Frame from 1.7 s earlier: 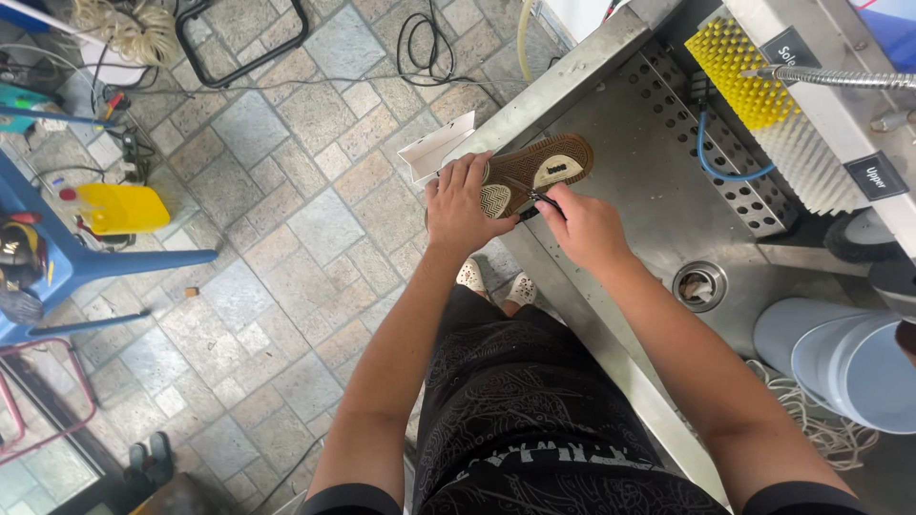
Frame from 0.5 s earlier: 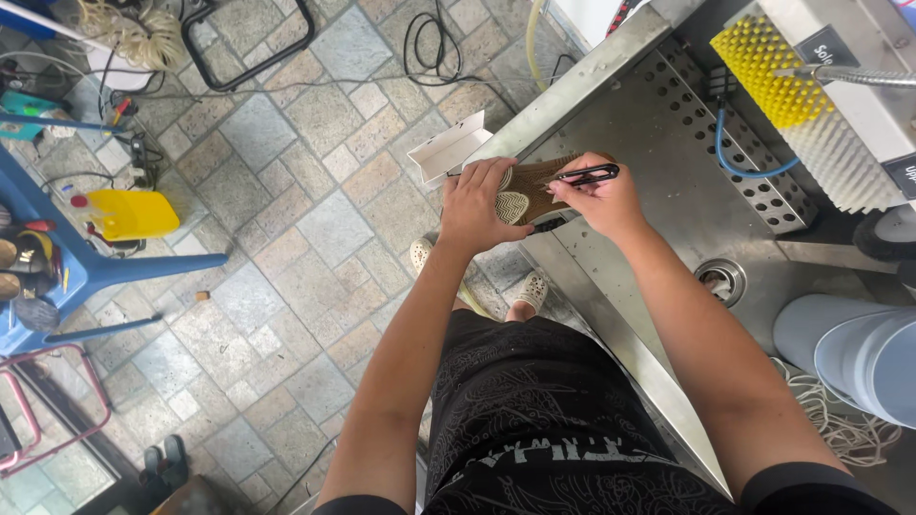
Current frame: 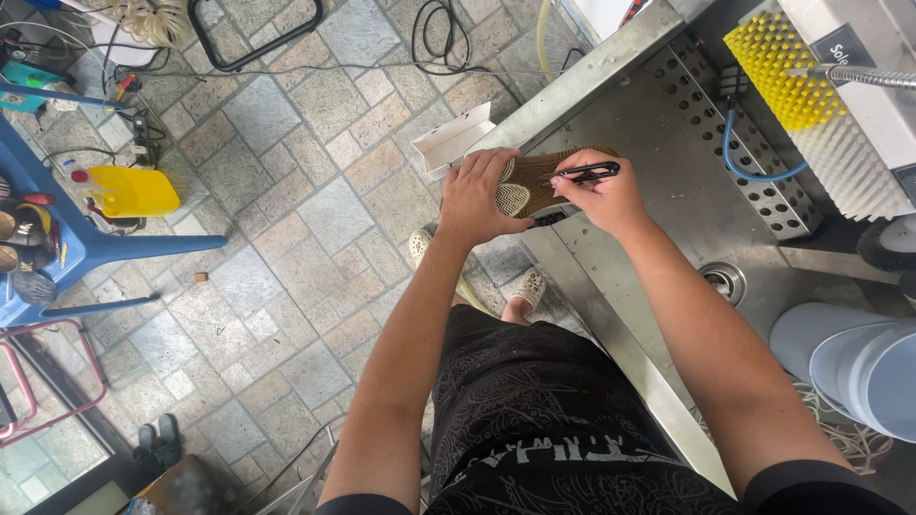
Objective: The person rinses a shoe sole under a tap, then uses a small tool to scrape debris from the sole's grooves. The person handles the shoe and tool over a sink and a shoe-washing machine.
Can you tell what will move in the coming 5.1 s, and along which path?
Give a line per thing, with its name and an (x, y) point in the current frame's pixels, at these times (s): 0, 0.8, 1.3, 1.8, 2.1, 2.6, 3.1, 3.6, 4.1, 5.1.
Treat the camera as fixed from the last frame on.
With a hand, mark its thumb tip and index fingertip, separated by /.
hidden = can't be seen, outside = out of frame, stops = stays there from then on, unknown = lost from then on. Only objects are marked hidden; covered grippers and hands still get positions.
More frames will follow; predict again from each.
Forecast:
black thread snips: (584, 172) (586, 158) (586, 155) (575, 150) (579, 139) (566, 153) (567, 155) (555, 157) (551, 166) (567, 150)
left hand: (527, 230)/(516, 154) (527, 227)/(515, 151) (528, 226)/(514, 150) (526, 227)/(514, 151) (526, 227)/(512, 151) (526, 226)/(511, 151) (524, 228)/(509, 152) (526, 228)/(509, 147) (527, 228)/(505, 138) (527, 227)/(492, 131)
right hand: (556, 181)/(558, 176) (556, 164)/(562, 163) (554, 162)/(560, 157) (547, 160)/(555, 161) (548, 153)/(560, 153) (538, 163)/(547, 164) (539, 162)/(545, 159) (529, 168)/(536, 164) (523, 174)/(528, 170) (541, 155)/(550, 155)

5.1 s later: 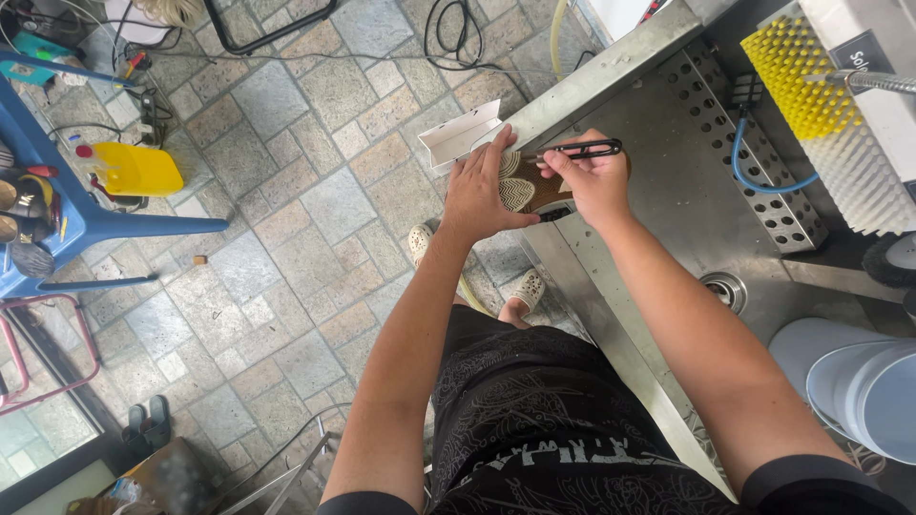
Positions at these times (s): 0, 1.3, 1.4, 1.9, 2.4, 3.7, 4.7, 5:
black thread snips: (580, 150) (601, 167) (587, 171) (578, 162) (616, 146) (599, 164) (567, 173) (581, 176)
left hand: (534, 226)/(505, 126) (532, 226)/(517, 146) (533, 226)/(517, 147) (533, 227)/(518, 148) (535, 227)/(520, 147) (537, 231)/(519, 142) (505, 225)/(466, 186) (494, 225)/(480, 201)
right hand: (553, 154)/(562, 154) (569, 173)/(572, 167) (562, 175)/(563, 168) (550, 173)/(557, 173) (588, 155)/(601, 154) (576, 170)/(584, 167) (535, 167)/(542, 164) (547, 170)/(552, 168)

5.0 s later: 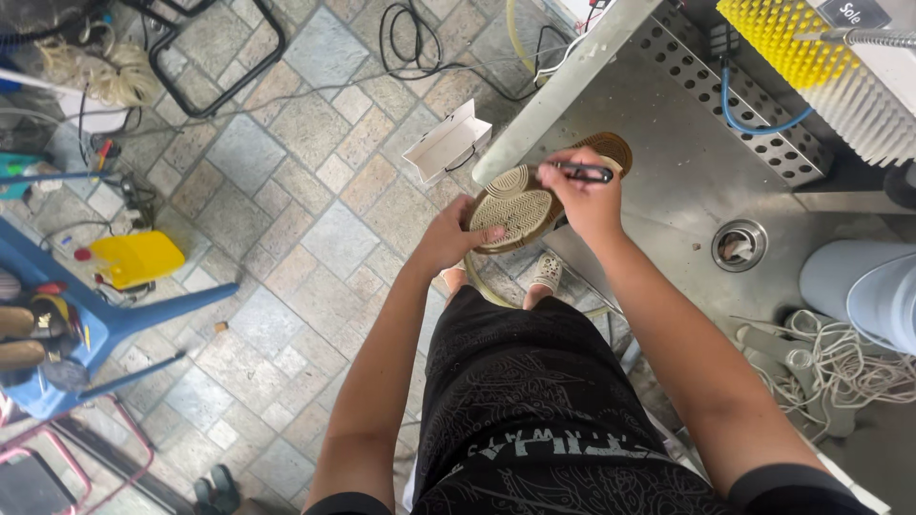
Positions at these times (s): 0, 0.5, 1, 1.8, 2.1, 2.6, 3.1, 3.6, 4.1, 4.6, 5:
sneaker with brown and cream sole: (535, 195) (559, 192) (561, 190) (563, 187) (563, 189) (553, 176) (558, 182) (561, 177) (568, 172) stops
black thread snips: (580, 172) (603, 203) (614, 210) (574, 225) (568, 223) (572, 219) (580, 206) (597, 227) (632, 191) (607, 187) (606, 171)
left hand: (502, 235)/(483, 212) (491, 228)/(502, 210) (488, 236)/(497, 211) (492, 232)/(500, 207) (494, 234)/(499, 205) (519, 254)/(506, 206) (537, 265)/(511, 187) (544, 261)/(517, 182) (544, 261)/(533, 175) stops
right hand: (545, 172)/(549, 170) (578, 202)/(589, 193) (606, 212)/(612, 208) (569, 230)/(572, 224) (562, 227)/(567, 220) (569, 229)/(577, 212) (562, 209)/(581, 192) (569, 219)/(559, 210) (598, 193)/(598, 187) (585, 199)/(584, 190) (584, 191)/(585, 185)

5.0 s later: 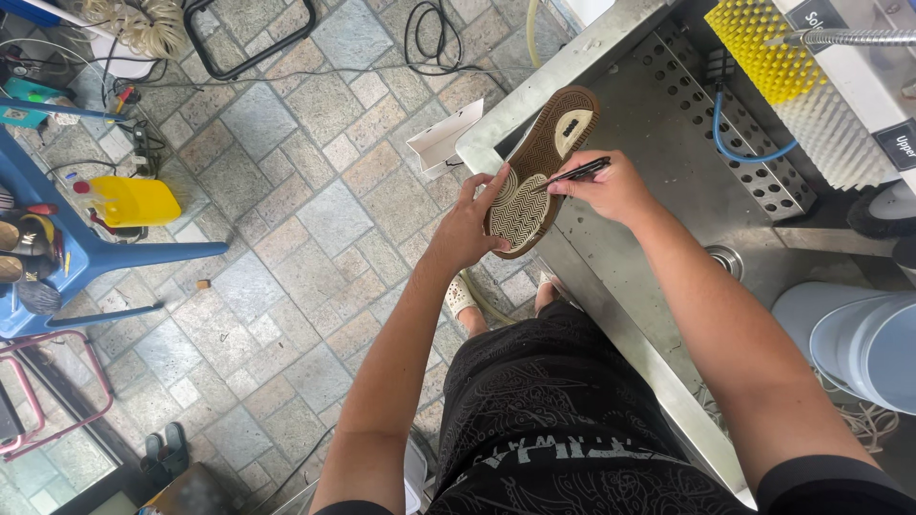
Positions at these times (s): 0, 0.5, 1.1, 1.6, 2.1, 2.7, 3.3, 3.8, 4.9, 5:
sneaker with brown and cream sole: (538, 167) (539, 168) (538, 168) (540, 168) (539, 169) (539, 166) (537, 169) (542, 171) (451, 208) (421, 205)
black thread snips: (577, 172) (582, 176) (587, 168) (582, 169) (586, 177) (577, 192) (564, 204) (611, 175) (503, 180) (467, 171)
left hand: (507, 257)/(508, 165) (507, 258)/(510, 166) (507, 257)/(508, 165) (506, 257)/(508, 164) (506, 257)/(508, 163) (507, 255)/(507, 162) (508, 255)/(508, 162) (510, 249)/(502, 162) (383, 285)/(356, 245) (273, 244)/(253, 219)
right hand: (554, 190)/(556, 183) (558, 189)/(561, 185) (564, 182)/(568, 178) (562, 177)/(568, 177) (563, 187)/(569, 188) (555, 203)/(558, 201) (545, 208)/(544, 189) (599, 177)/(592, 183) (472, 203)/(501, 200) (441, 200)/(468, 194)

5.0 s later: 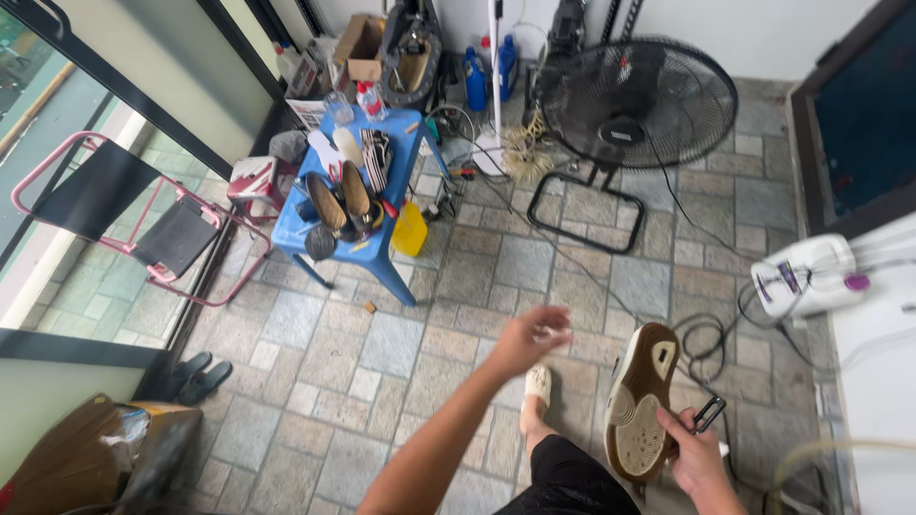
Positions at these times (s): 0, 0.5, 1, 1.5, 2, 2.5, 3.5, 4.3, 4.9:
sneaker with brown and cream sole: (641, 401) (550, 295) (511, 255) (485, 204) (486, 184) (496, 181) (500, 178) (480, 150) (470, 165)
black thread snips: (706, 416) (603, 282) (561, 251) (529, 194) (525, 171) (530, 166) (541, 179) (511, 159) (502, 180)
white swing-arm floor lamp: (495, 79) (495, 79) outside outside outside outside outside outside outside
left hand: (566, 339)/(565, 313) (351, 33)/(359, 28) outside outside unknown
right hand: (662, 413)/(689, 430) (566, 300)/(593, 301) (525, 264)/(552, 265) (497, 209)/(522, 209) (495, 187)/(519, 189) (504, 181)/(529, 178) (511, 185)/(534, 191) (483, 157)/(501, 167) (473, 171)/(487, 186)

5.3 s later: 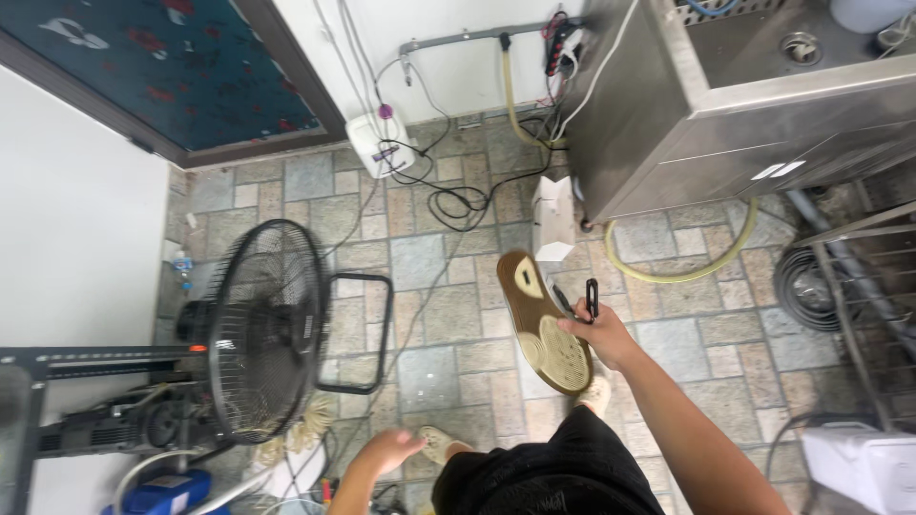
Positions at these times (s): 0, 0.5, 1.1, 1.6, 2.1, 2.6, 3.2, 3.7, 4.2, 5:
sneaker with brown and cream sole: (542, 322) (657, 194) (653, 106) (666, 54) (669, 25) (668, 22) (663, 20) stops
black thread snips: (591, 300) (735, 198) (731, 48) (685, 26) (690, 1) outside outside outside (697, 8) (692, 5)
left hand: (426, 442)/(408, 450) (634, 226)/(630, 221) (631, 132)/(621, 126) (671, 83)/(621, 90) (717, 67)/(647, 70) (731, 61)/(643, 71) (724, 62)/(637, 72) (718, 63)/(631, 74) stops
right hand: (560, 325)/(589, 322) (685, 210)/(715, 217) (718, 52)/(706, 65) (674, 44)/(663, 45) (681, 23)/(670, 26) (692, 22)/(682, 24) (691, 21)/(682, 24) (682, 17)/(673, 20) (682, 28)/(675, 31) (675, 26)/(668, 31)

